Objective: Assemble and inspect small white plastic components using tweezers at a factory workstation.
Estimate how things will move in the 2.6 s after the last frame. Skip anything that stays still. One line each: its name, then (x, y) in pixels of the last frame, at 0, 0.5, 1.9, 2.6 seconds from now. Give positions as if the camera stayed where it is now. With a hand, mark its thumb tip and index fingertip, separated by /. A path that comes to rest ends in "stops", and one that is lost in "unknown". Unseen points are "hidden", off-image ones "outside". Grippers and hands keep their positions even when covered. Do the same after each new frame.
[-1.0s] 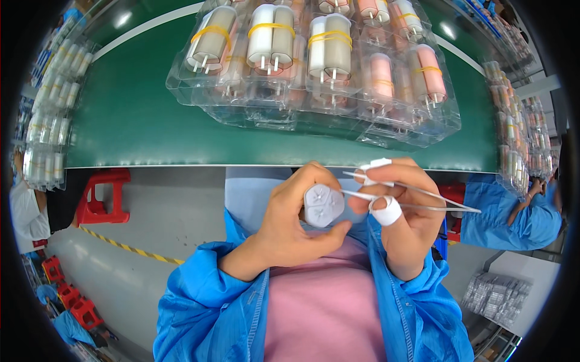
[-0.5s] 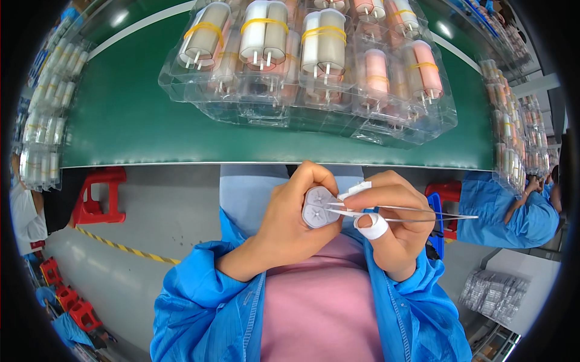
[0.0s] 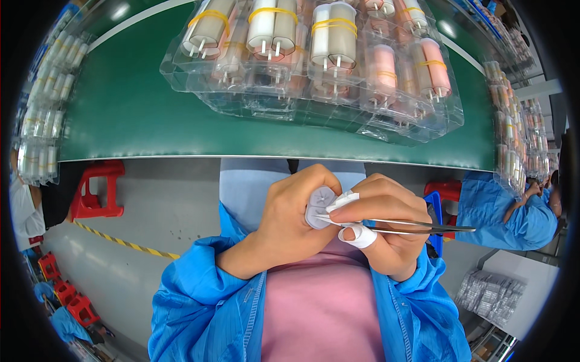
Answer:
bundle of three tubes with white caps: (321, 207) (320, 207) (321, 207) (305, 236)
metal tweezers: (397, 226) (398, 221) (398, 226) (451, 287)
left hand: (344, 216)/(337, 198) (345, 215)/(335, 198) (344, 215)/(335, 197) (344, 235)/(336, 236)
right hand: (335, 233)/(337, 214) (339, 227)/(340, 214) (337, 230)/(338, 216) (389, 292)/(415, 252)

